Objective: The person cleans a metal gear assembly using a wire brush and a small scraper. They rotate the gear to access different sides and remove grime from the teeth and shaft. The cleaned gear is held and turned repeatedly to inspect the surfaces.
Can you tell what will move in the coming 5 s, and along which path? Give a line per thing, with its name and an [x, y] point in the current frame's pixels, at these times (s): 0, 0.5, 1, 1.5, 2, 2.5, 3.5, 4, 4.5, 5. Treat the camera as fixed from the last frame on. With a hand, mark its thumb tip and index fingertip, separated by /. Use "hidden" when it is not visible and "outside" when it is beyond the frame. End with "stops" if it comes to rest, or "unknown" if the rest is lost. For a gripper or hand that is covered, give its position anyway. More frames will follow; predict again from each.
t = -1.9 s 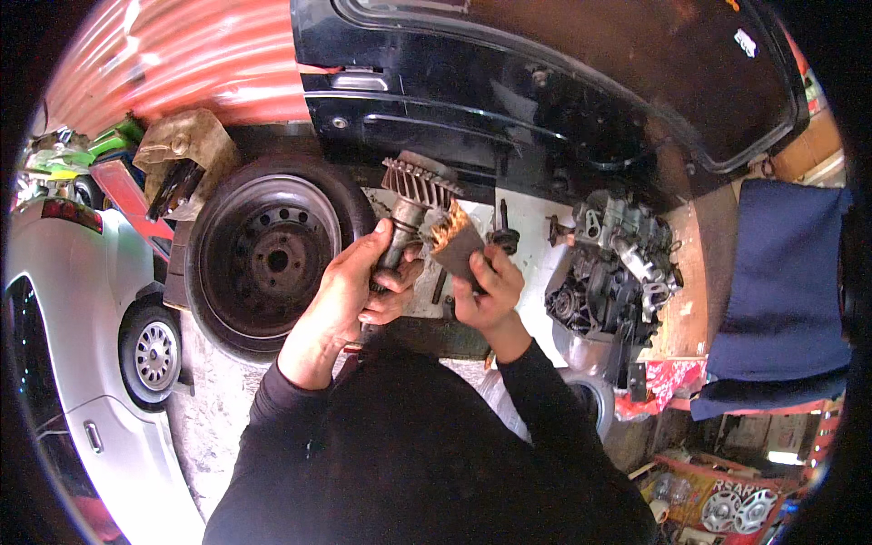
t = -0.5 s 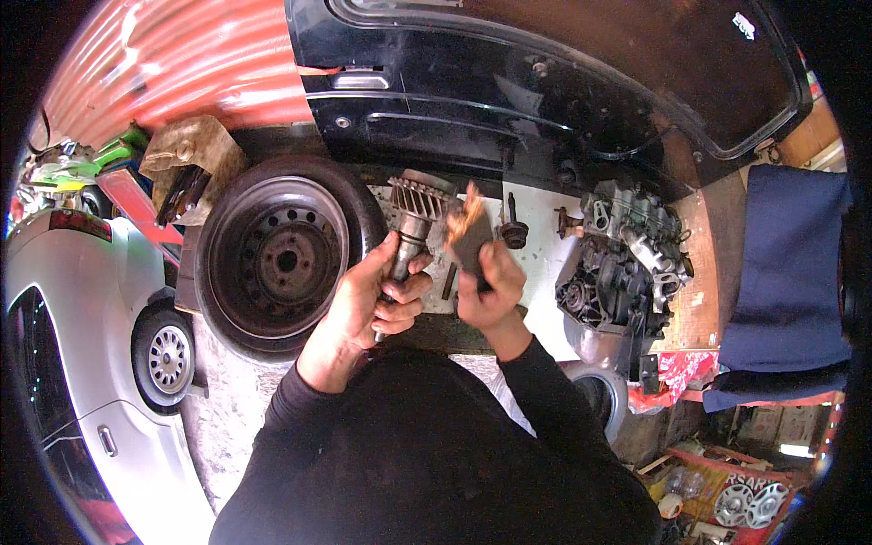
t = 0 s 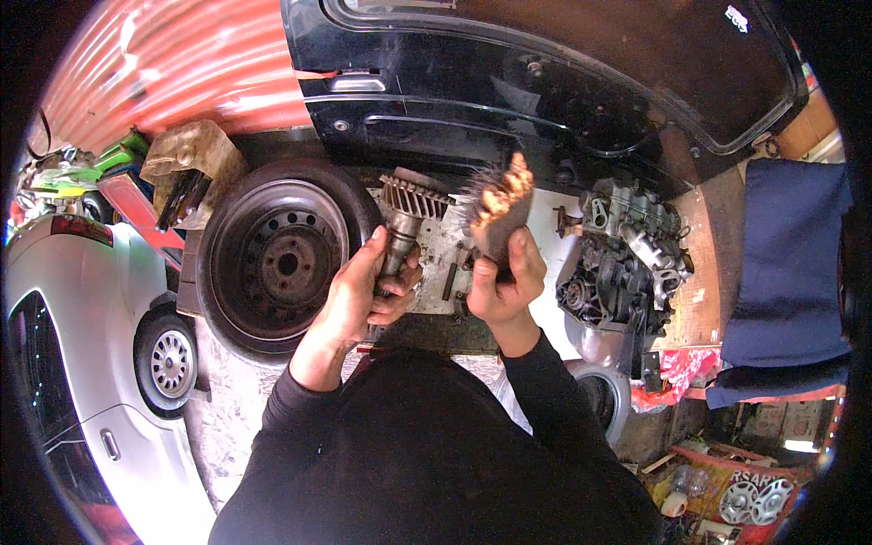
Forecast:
metal gear shaft: [403, 225] [417, 220] [425, 227] [418, 215] [412, 208] [408, 211] [393, 232] [386, 232] [399, 248] [407, 243]
wire brush with broken wooden handle: [501, 218] [500, 236] [487, 247] [473, 215] [494, 238] [467, 246] [496, 219] [481, 237] [459, 222] [493, 244]
left hand: [377, 222]/[409, 264] [406, 236]/[410, 235] [424, 250]/[410, 241] [419, 243]/[399, 230] [408, 239]/[390, 216] [406, 240]/[389, 221] [394, 257]/[377, 219] [383, 257]/[369, 219] [392, 275]/[382, 236] [394, 273]/[382, 232]
right hand: [470, 262]/[496, 231] [475, 269]/[501, 245] [469, 278]/[486, 253] [466, 267]/[484, 239] [473, 275]/[493, 249] [453, 279]/[464, 257] [500, 278]/[507, 224] [486, 292]/[488, 237] [471, 285]/[474, 227] [486, 297]/[501, 246]

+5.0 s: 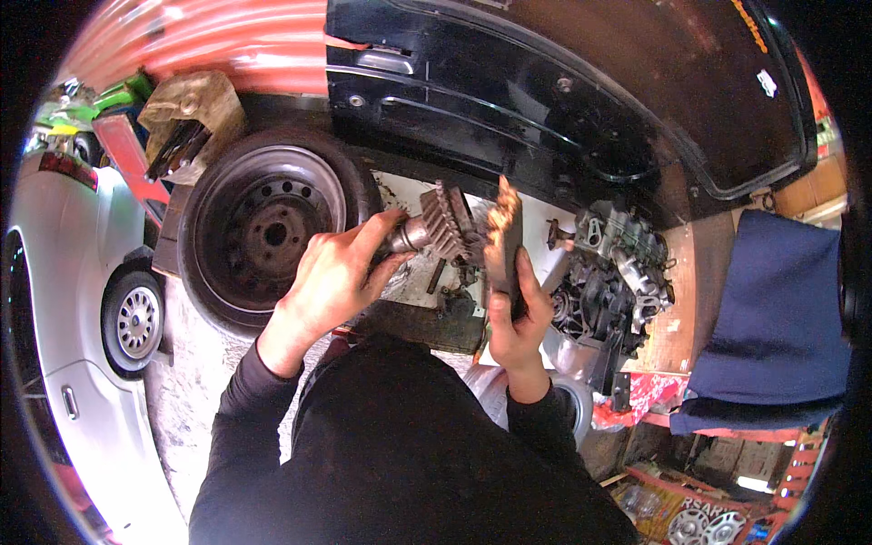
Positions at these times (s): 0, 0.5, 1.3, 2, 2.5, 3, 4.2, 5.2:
metal gear shaft: [418, 232] [393, 213] [396, 219] [422, 238] [421, 232] [435, 235] [415, 221] [426, 232]
wire brush with broken wooden handle: [503, 245] [502, 252] [460, 246] [470, 255] [484, 230] [511, 240] [509, 255] [476, 227]
left hand: [400, 260]/[395, 216] [393, 234]/[389, 207] [382, 236]/[405, 224] [412, 255]/[416, 231] [409, 254]/[404, 224] [428, 260]/[419, 217] [399, 233]/[417, 241] [418, 262]/[408, 219]
right hand: [489, 297]/[510, 249] [487, 299]/[518, 245] [451, 285]/[468, 249] [449, 291]/[470, 266] [466, 276]/[486, 246] [475, 278]/[515, 250] [473, 291]/[513, 262] [459, 268]/[480, 237]

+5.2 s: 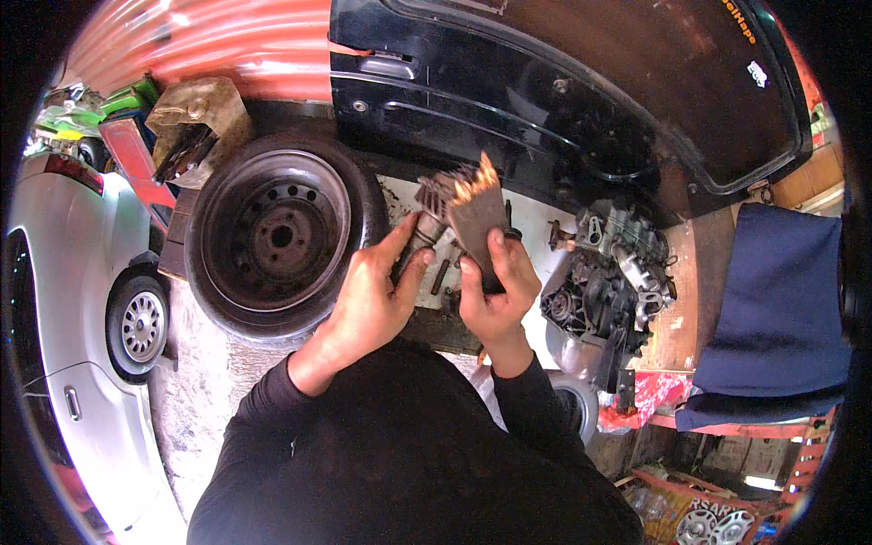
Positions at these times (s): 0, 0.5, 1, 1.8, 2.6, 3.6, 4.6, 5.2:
metal gear shaft: [431, 225] [420, 197] [428, 212] [409, 233] [414, 247] [411, 234] [415, 245] [418, 247]
wire brush with broken wooden handle: [478, 221] [490, 229] [474, 227] [483, 253] [481, 251] [467, 243] [468, 244] [485, 262]
left hand: [423, 254]/[413, 214] [417, 232]/[407, 182] [423, 245]/[417, 200] [386, 219]/[401, 179] [395, 227]/[400, 184] [411, 213]/[400, 173] [431, 237]/[415, 198] [434, 244]/[413, 196]
right hand: [462, 261]/[483, 229] [466, 268]/[498, 232] [451, 266]/[471, 237] [458, 295]/[496, 259] [456, 296]/[483, 259] [448, 282]/[471, 245] [454, 285]/[471, 247] [466, 294]/[491, 257]

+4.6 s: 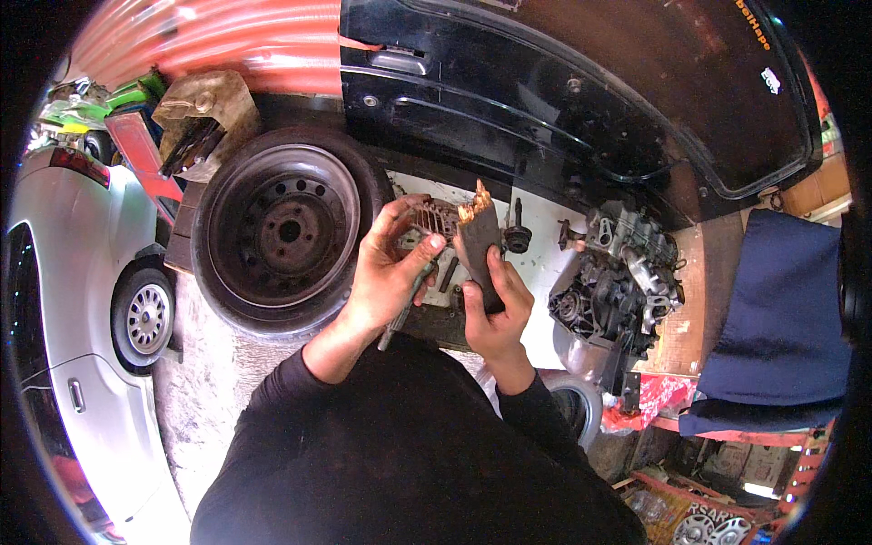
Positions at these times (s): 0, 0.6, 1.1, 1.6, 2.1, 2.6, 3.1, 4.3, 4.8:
metal gear shaft: [425, 245] [428, 249] [416, 237] [400, 238] [399, 257] [417, 271] [435, 259] [384, 218] [400, 234]
wire brush with broken wooden handle: [478, 245] [495, 264] [518, 242] [458, 239] [453, 243] [489, 251] [491, 253] [445, 243] [455, 241]
left hand: [441, 238]/[426, 198] [445, 246]/[424, 196] [389, 207]/[442, 204] [359, 203]/[392, 180] [370, 222]/[393, 197] [411, 246]/[409, 208] [442, 273]/[406, 198] [368, 223]/[362, 170] [396, 249]/[366, 178]
right hand: [463, 286]/[481, 248] [475, 296]/[501, 259] [494, 287]/[518, 249] [448, 288]/[466, 240] [449, 291]/[461, 247] [463, 297]/[501, 246] [420, 303]/[444, 263] [412, 303]/[463, 229] [417, 315]/[435, 239]

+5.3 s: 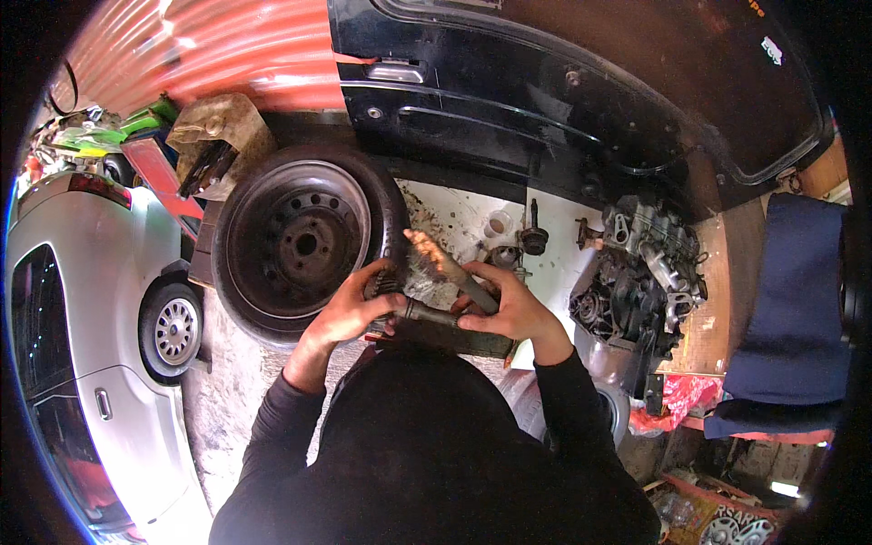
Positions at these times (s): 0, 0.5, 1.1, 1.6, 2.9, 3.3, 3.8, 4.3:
metal gear shaft: [406, 307] [392, 269] [381, 266] [375, 255] [368, 267] [367, 283] [410, 293] [407, 256]
wire brush with broken wooden handle: [451, 270] [438, 255] [404, 272] [432, 243] [413, 262] [554, 235] [473, 280] [523, 263]
left hand: [397, 293]/[401, 272] [355, 261]/[385, 264] [350, 256]/[362, 259] [344, 261]/[345, 236] [379, 286]/[342, 241] [341, 302]/[347, 249] [366, 311]/[416, 217] [401, 265]/[416, 261]
right hand: [461, 319]/[461, 264] [440, 300]/[433, 269] [436, 301]/[431, 265] [432, 294]/[430, 255] [434, 299]/[433, 249] [533, 261]/[510, 245] [441, 351]/[432, 338] [512, 288]/[489, 271]

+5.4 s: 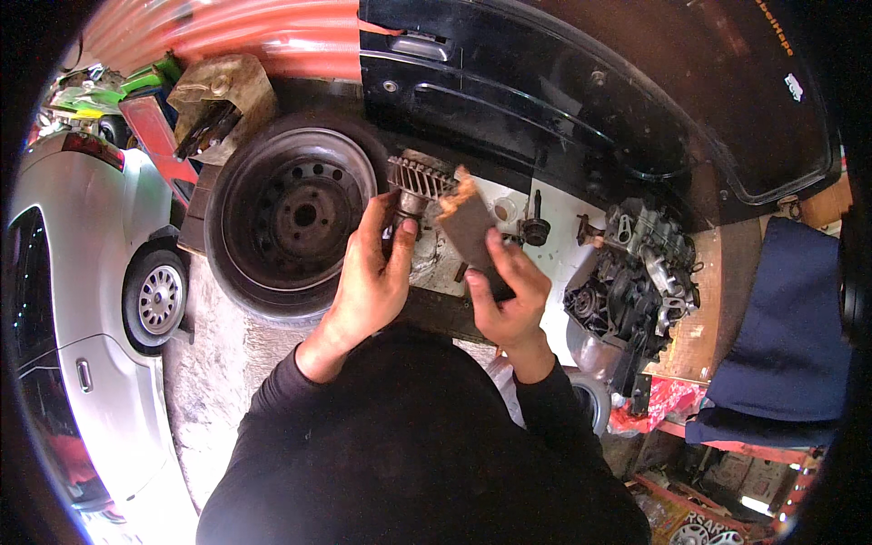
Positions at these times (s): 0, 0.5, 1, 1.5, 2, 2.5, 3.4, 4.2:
metal gear shaft: [413, 203] [428, 221] [403, 233] [425, 229] [411, 211] [409, 216] [445, 281] [408, 265]
wire brush with broken wooden handle: [473, 232] [476, 224] [450, 241] [464, 260] [504, 238] [486, 240] [454, 209] [487, 274]
left hand: [412, 222]/[406, 199] [428, 245]/[420, 206] [410, 255]/[405, 224] [415, 239]/[421, 227] [393, 220]/[411, 210] [388, 231]/[393, 210] [442, 280]/[444, 224] [394, 268]/[377, 231]
right hand: [466, 270]/[488, 224] [468, 266]/[488, 225] [447, 284]/[462, 252] [458, 287]/[474, 261] [479, 270]/[500, 237] [474, 278]/[500, 234] [432, 262]/[431, 227] [507, 299]/[506, 246]

